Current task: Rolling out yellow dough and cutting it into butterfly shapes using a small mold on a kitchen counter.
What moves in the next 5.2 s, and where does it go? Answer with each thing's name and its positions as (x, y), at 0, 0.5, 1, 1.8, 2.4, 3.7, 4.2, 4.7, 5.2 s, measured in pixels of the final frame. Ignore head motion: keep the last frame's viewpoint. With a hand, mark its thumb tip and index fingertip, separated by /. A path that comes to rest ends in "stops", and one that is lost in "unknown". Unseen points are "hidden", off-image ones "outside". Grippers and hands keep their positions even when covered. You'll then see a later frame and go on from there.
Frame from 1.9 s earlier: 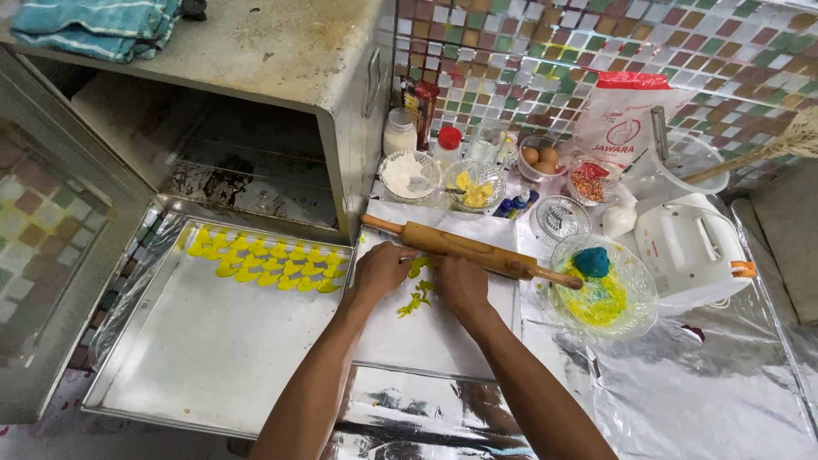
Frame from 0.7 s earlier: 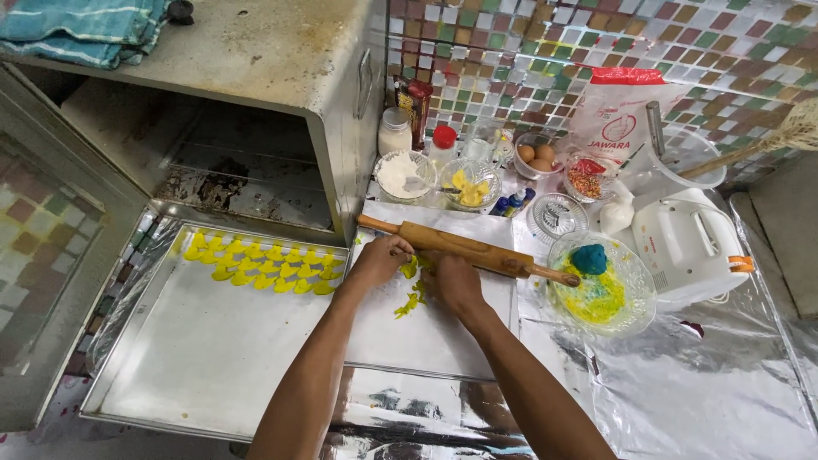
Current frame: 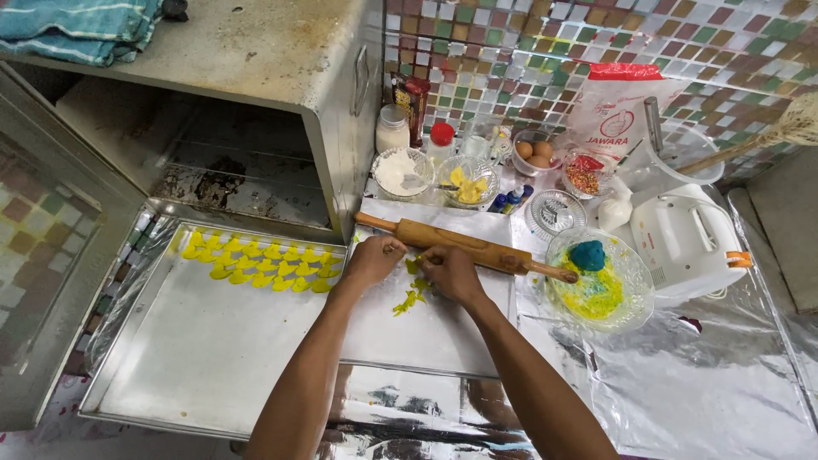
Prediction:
yellow butterfly dough cutout: (412, 264) (419, 255) (423, 256) (427, 254) (425, 247) (198, 271) stops
yellow dough piece: (417, 267) (430, 262) stops
left hand: (403, 253)/(403, 252) (409, 263)/(412, 251) (422, 260)/(425, 261) (427, 260)/(425, 263) (423, 254)/(424, 250) (195, 271)/(192, 269) (188, 275)/(187, 273) (186, 272)/(189, 270) (197, 277)/(191, 271)
right hand: (422, 263)/(421, 263) (437, 251)/(430, 255) (442, 254)/(436, 259) (438, 263)/(436, 267) (456, 255)/(447, 252) (459, 261)/(456, 256) stops

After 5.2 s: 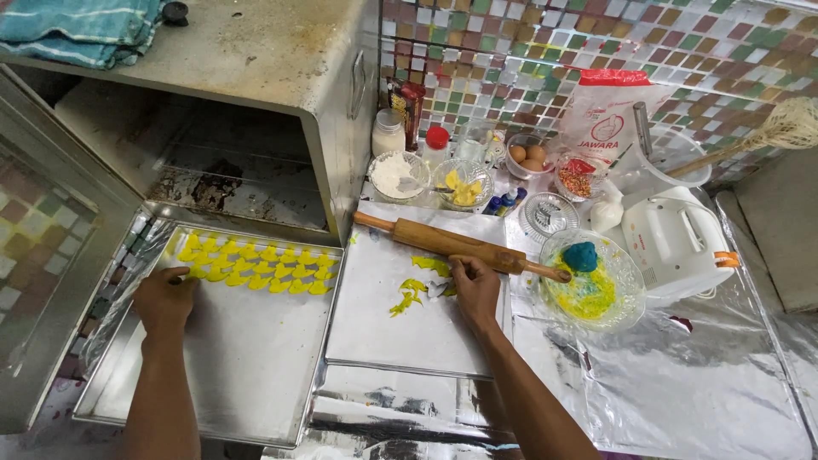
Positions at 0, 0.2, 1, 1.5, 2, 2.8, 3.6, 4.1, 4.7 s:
yellow dough piece: (431, 264) (431, 264) (430, 264) (429, 263) (414, 273) hidden (453, 282) (442, 280) (404, 273)
left hand: (194, 280)/(187, 273) (197, 278)/(185, 272) (301, 256)/(300, 247) (403, 266)/(401, 257) (403, 273)/(408, 259) (396, 271)/(398, 250) (399, 268)/(398, 251) (449, 285)/(441, 257) (419, 264)/(413, 264)
right hand: (455, 263)/(453, 258) (455, 264)/(453, 258) (454, 265)/(454, 257) (442, 269)/(443, 261) (427, 269)/(421, 269) (405, 313)/(403, 306) (452, 294)/(453, 291) (460, 282)/(450, 281) (570, 270)/(570, 258)

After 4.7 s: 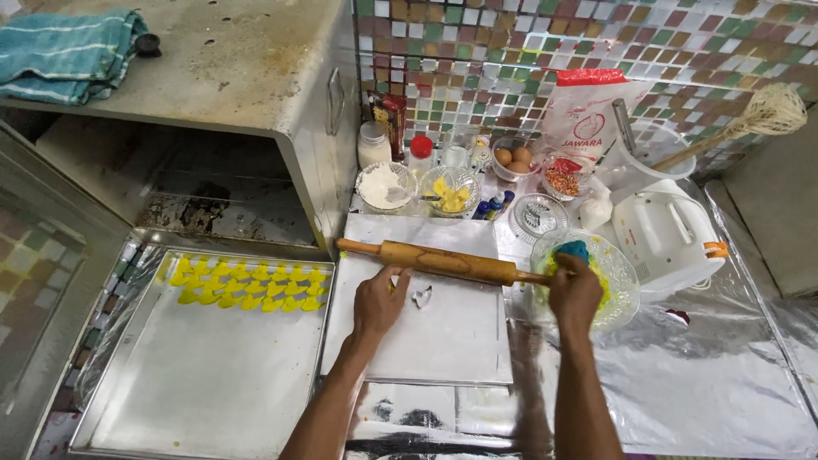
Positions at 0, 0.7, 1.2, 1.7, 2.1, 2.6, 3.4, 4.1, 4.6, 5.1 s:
yellow dough piece: (392, 284) (398, 283) (402, 282) (417, 286) (409, 292) (408, 301) (383, 276) (400, 273) (440, 281) (448, 290)
small yellow dough lump: hidden (568, 266) (481, 270) (422, 289) (418, 292) (419, 306) (499, 277) hidden hidden hidden
left hand: (407, 273)/(401, 274) (385, 265)/(395, 261) (400, 261)/(412, 252) (414, 261)/(422, 256) (396, 259)/(408, 258) (386, 256)/(404, 259) (380, 243)/(388, 250) (395, 262)/(398, 247) (439, 293)/(429, 240) (454, 307)/(458, 260)
right hand: (558, 269)/(558, 257) (562, 271)/(573, 260) (479, 281)/(487, 260) (418, 295)/(419, 281) (423, 297)/(418, 288) (430, 308)/(426, 302) (510, 278)/(502, 274) (598, 277)/(608, 270) (453, 278)/(433, 285) (458, 289)/(444, 290)

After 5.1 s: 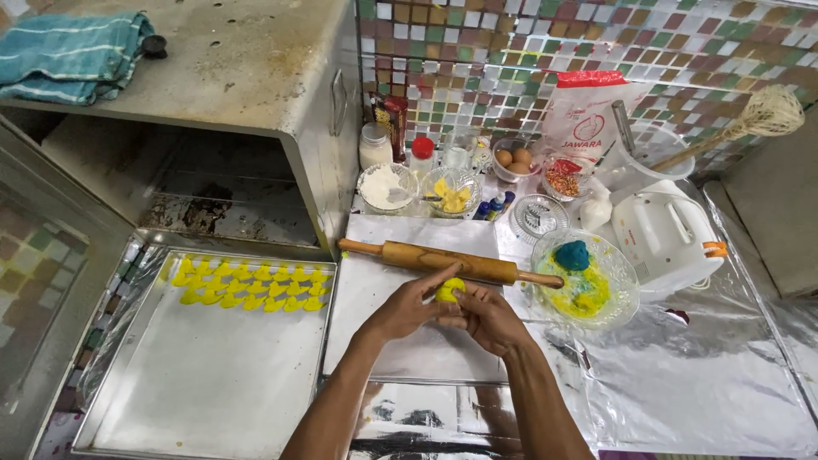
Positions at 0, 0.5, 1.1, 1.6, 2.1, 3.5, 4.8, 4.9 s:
yellow dough piece: (450, 290) (449, 289) (447, 288) (449, 280) (449, 281) (454, 280) (426, 276) (406, 272)
left hand: (455, 307)/(460, 260) (449, 289)/(461, 272) (454, 298)/(459, 274) (457, 296)/(452, 259) (445, 282)/(445, 265) (454, 290)/(452, 269) (431, 279)/(427, 266) (415, 271)/(409, 257)
right hand: (460, 289)/(446, 291) (454, 279)/(442, 281) (465, 286)/(444, 279) (464, 283)/(452, 282) (459, 289)/(449, 273) (464, 289)/(457, 280) (470, 277)/(456, 301) (458, 286)/(456, 286)

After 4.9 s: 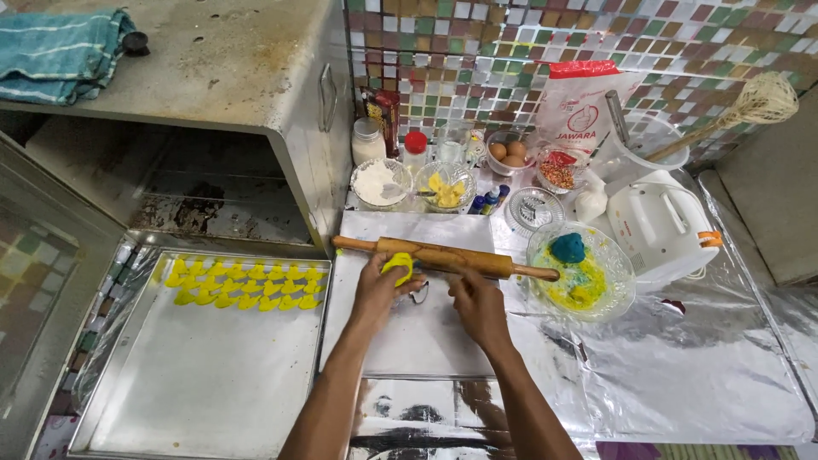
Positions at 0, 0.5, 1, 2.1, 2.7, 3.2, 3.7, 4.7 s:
small metal butterfly mold: (418, 294) (419, 292) (428, 298) (461, 240) (467, 236) stops
yellow dough piece: (399, 267) (394, 275) hidden (415, 278) (418, 276) (419, 281) (422, 283) (412, 281)
left hand: (407, 266)/(401, 251) (387, 252)/(392, 270) (377, 249)/(400, 270) (428, 289)/(422, 260) (418, 291)/(419, 268) (420, 295)/(420, 272) (413, 286)/(415, 276) (401, 285)/(409, 272)
right hand: (450, 279)/(449, 280) (418, 304)/(418, 278) (439, 283)/(449, 268) (446, 247)/(452, 238) (423, 280)/(426, 275) (425, 288)/(429, 271) (432, 292)/(431, 282) (419, 293)/(420, 282)

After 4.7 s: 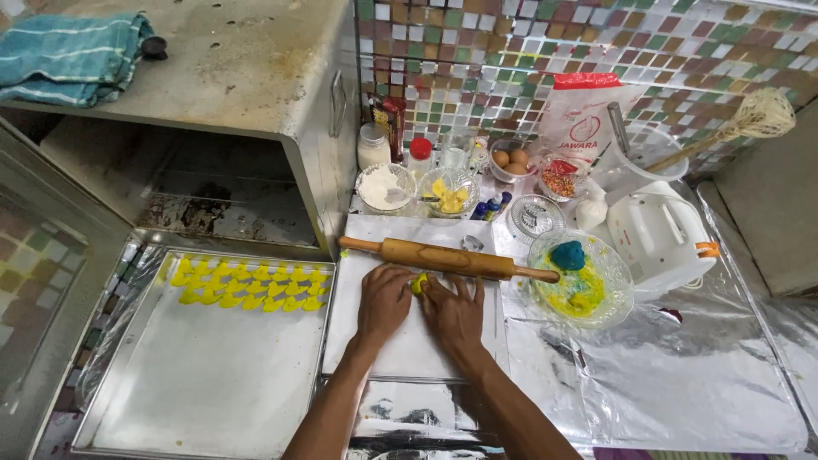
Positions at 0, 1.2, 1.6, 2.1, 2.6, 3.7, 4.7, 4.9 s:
wooden rolling pin: (447, 259) (448, 252) (447, 253) (451, 278) (446, 276) (449, 293) (448, 277) (449, 272)
left hand: (406, 287)/(414, 275) (401, 289)/(403, 261) (402, 293)/(399, 259) (403, 280)/(399, 257) (395, 254)/(395, 243) (398, 278)/(391, 250) (407, 249)/(393, 222) (410, 244)/(392, 216)
right hand: (423, 296)/(424, 284) (441, 279)/(444, 253) (444, 272)/(452, 240) (468, 296)/(452, 267) (450, 281)/(455, 253) (448, 304)/(462, 270) (450, 270)/(462, 243) (452, 260)/(464, 234)

